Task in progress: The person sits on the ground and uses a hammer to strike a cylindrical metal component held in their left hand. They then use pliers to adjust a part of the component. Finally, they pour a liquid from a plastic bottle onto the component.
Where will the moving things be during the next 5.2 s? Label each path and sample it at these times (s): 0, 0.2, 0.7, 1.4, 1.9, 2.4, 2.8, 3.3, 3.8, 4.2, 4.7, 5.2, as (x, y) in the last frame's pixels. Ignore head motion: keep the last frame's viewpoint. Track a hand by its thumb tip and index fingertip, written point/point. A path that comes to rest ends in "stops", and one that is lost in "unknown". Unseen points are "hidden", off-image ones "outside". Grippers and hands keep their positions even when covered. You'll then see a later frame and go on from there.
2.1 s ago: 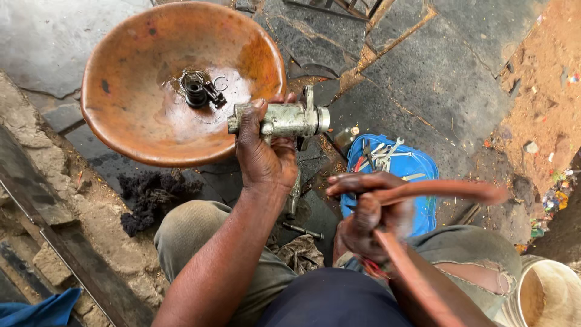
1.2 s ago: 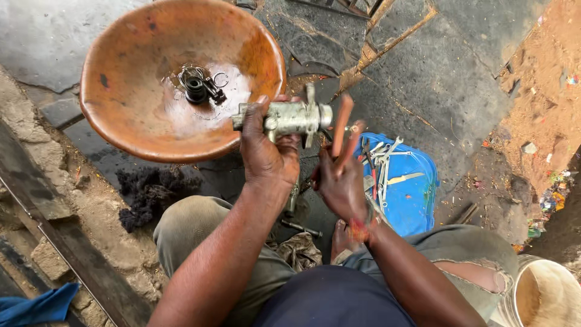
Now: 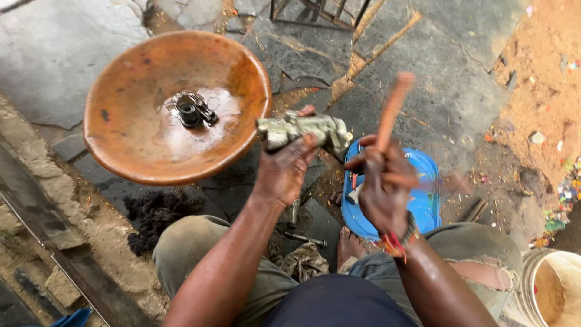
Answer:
metal brake cylinder body: (300, 132) (291, 130) (282, 127) (283, 130) (280, 132) (285, 126) (292, 132) (279, 131) (270, 133) (270, 131) (270, 140) (273, 132)
orange-handled pliers: (392, 162) (414, 203) (346, 155) (352, 164) (348, 164) (361, 161) (367, 166) (368, 171) (341, 166) (364, 183) (326, 161) (369, 193)
left hand: (312, 138)/(306, 111) (290, 133)/(289, 116) (287, 133)/(279, 109) (279, 132)/(282, 114) (279, 131)/(281, 114) (292, 139)/(284, 101) (304, 142)/(295, 107) (298, 134)/(300, 122) (298, 127)/(288, 118) (294, 128)/(282, 117) (296, 133)/(281, 121) (296, 130)/(289, 119)
right hand: (370, 152)/(363, 148) (398, 215)/(372, 181) (327, 160)/(323, 168) (334, 164)/(336, 169) (325, 165)/(321, 169) (343, 168)/(341, 157) (346, 166)/(346, 168) (349, 167)/(344, 164) (320, 168)/(327, 166) (339, 163)/(336, 158) (322, 167)/(325, 167) (340, 182)/(335, 186)

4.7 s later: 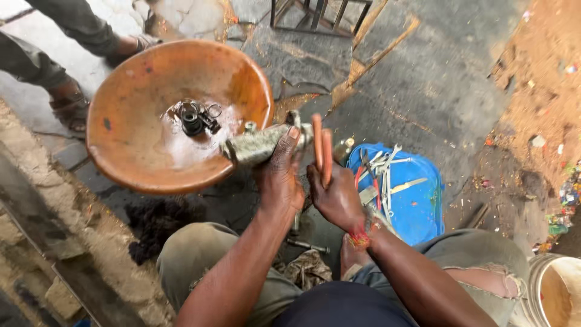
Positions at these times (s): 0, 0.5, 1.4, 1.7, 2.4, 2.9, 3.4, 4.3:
metal brake cylinder body: (268, 143) (271, 135) (271, 138) (270, 135) (272, 139) (270, 139) (271, 143) (281, 139)
orange-handled pliers: (323, 163) (366, 196) (357, 176) (346, 163) (371, 176) (378, 212) (332, 168) (363, 158)
left hand: (293, 136)/(279, 125) (294, 133)/(287, 122) (289, 138)/(291, 128) (287, 132)/(282, 121) (290, 134)/(285, 124) (288, 133)/(282, 125) (290, 136)/(286, 130) (297, 135)/(295, 127)
right hand: (320, 170)/(323, 170) (338, 184)/(332, 189) (329, 167)/(327, 168) (319, 165)/(320, 172) (377, 193)/(367, 213) (349, 194)/(340, 189) (329, 185)/(322, 170) (328, 156)/(335, 150)

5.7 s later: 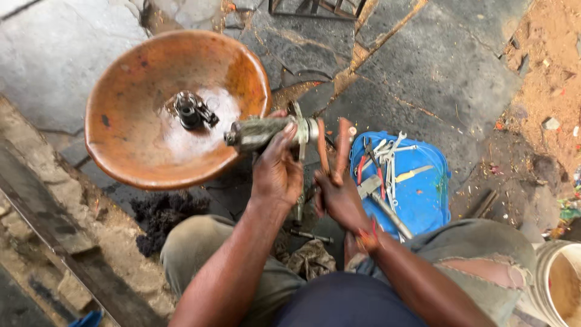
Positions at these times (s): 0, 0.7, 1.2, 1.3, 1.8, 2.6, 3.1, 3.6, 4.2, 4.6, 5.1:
metal brake cylinder body: (271, 133) (272, 127) (277, 121) (275, 123) (271, 124) (269, 130) (268, 129) (264, 118) (281, 122) (285, 124) (280, 124)
orange-handled pliers: (333, 165) (341, 158) (410, 188) (415, 216) (351, 166) (412, 236) (343, 169) (339, 156) (358, 156) (349, 154) (373, 160)
left hand: (288, 128)/(281, 112) (282, 126)/(285, 106) (297, 131)/(285, 111) (295, 130)/(282, 116) (287, 129)/(281, 120) (286, 132)/(278, 125) (284, 130)/(283, 125) (281, 127)/(276, 121) (300, 128)/(287, 121) (302, 129)/(286, 106) (298, 127)/(279, 107)
right hand: (316, 175)/(318, 186) (322, 161)/(323, 162) (381, 179)/(373, 166) (369, 185)/(367, 173) (325, 170)/(323, 165) (393, 234)/(369, 197) (309, 169)/(309, 176) (321, 167)/(319, 160) (339, 158)/(333, 159) (331, 159)/(332, 164) (346, 161)/(341, 157)

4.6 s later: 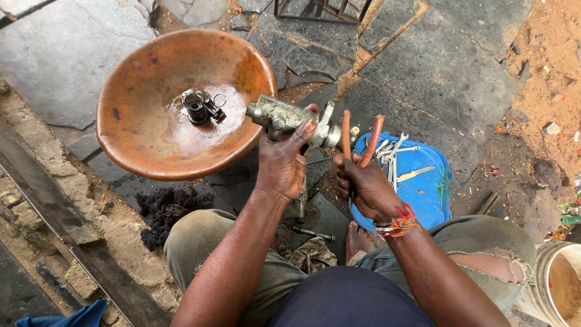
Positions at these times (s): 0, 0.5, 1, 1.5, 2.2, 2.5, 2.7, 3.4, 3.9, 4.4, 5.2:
metal brake cylinder body: (293, 122) (288, 122) (272, 126) (270, 124) (272, 128) (271, 125) (267, 124) (271, 128) (275, 127) (287, 132) (290, 123)
orange-handled pliers: (357, 153) (381, 159) (351, 161) (390, 161) (337, 159) (432, 221) (352, 156) (412, 227) (345, 176) (339, 205) (338, 218)
left hand: (310, 127)/(294, 104) (306, 124)/(287, 104) (293, 123)/(268, 111) (289, 126)/(272, 115) (285, 128)/(267, 117) (285, 127)/(265, 114) (277, 124)/(278, 114) (278, 131)/(282, 125) (276, 120)/(284, 114) (278, 123)/(290, 122) (298, 123)/(289, 116)
right hand: (338, 158)/(339, 163) (354, 159)/(348, 155) (328, 171)/(323, 181) (350, 170)/(341, 187) (329, 179)/(331, 171) (371, 201)/(369, 200) (327, 168)/(322, 186) (354, 193)/(343, 190) (332, 187)/(331, 200) (346, 219)/(354, 220) (326, 181)/(324, 166)

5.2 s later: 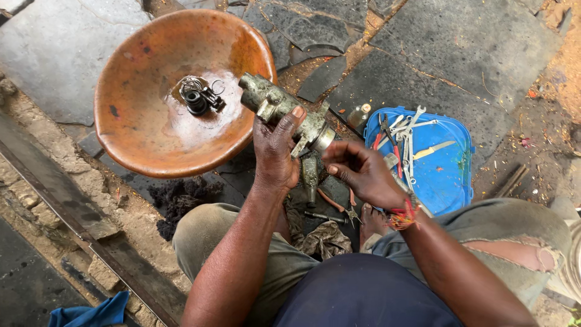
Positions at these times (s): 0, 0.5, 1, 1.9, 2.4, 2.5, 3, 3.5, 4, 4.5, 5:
metal brake cylinder body: (287, 113) (299, 118) (320, 109) (342, 131) (320, 119) (319, 120) (319, 119) (318, 123) (317, 119) (319, 112) (325, 119)
left hand: (295, 113)/(286, 106) (310, 121)/(299, 109) (331, 126)/(321, 90) (359, 157)/(348, 116) (334, 126)/(321, 104) (335, 127)/(319, 104) (324, 115)/(317, 100) (297, 102)/(318, 103) (299, 102)/(316, 106) (298, 95)/(317, 104) (316, 105)/(324, 110)
right hand: (330, 171)/(327, 155) (324, 163)/(327, 162) (340, 161)/(329, 157) (354, 178)/(331, 154) (334, 186)/(322, 169) (328, 185)/(320, 172) (333, 177)/(327, 168) (348, 188)/(352, 183) (350, 210)/(353, 205) (350, 194)/(355, 196) (385, 157)/(402, 150)

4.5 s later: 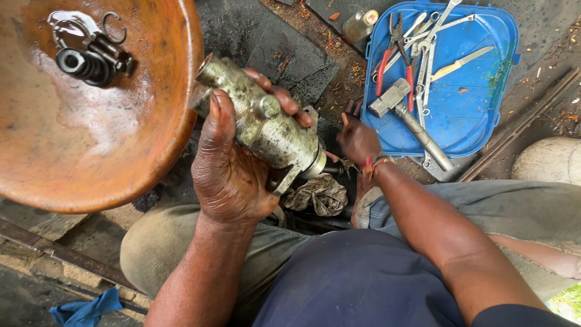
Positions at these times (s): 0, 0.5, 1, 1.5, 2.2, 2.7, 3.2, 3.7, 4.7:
metal brake cylinder body: (261, 120) (278, 120) (278, 127) (267, 138) (243, 191) (278, 199) (304, 181) (333, 193) (208, 204)
red-handled pliers: (396, 55) (396, 55) (403, 49) (402, 59) (441, 222) outside outside (361, 280) (399, 248)
left hand: (211, 102)/(257, 97) (253, 108)/(276, 91) (243, 113)/(277, 100) (233, 128)/(268, 102) (215, 173)/(248, 149) (314, 208)/(303, 166) (349, 215)/(333, 160) (372, 233)/(365, 178) (243, 216)/(232, 163)
right hand: (340, 139)/(346, 139) (383, 82)/(405, 69) (399, 73)/(420, 62) (397, 57)/(396, 59) (493, 129)/(454, 141) (352, 223)/(345, 210) (374, 233)/(381, 215) (397, 206)/(383, 192) (430, 198)/(426, 175)

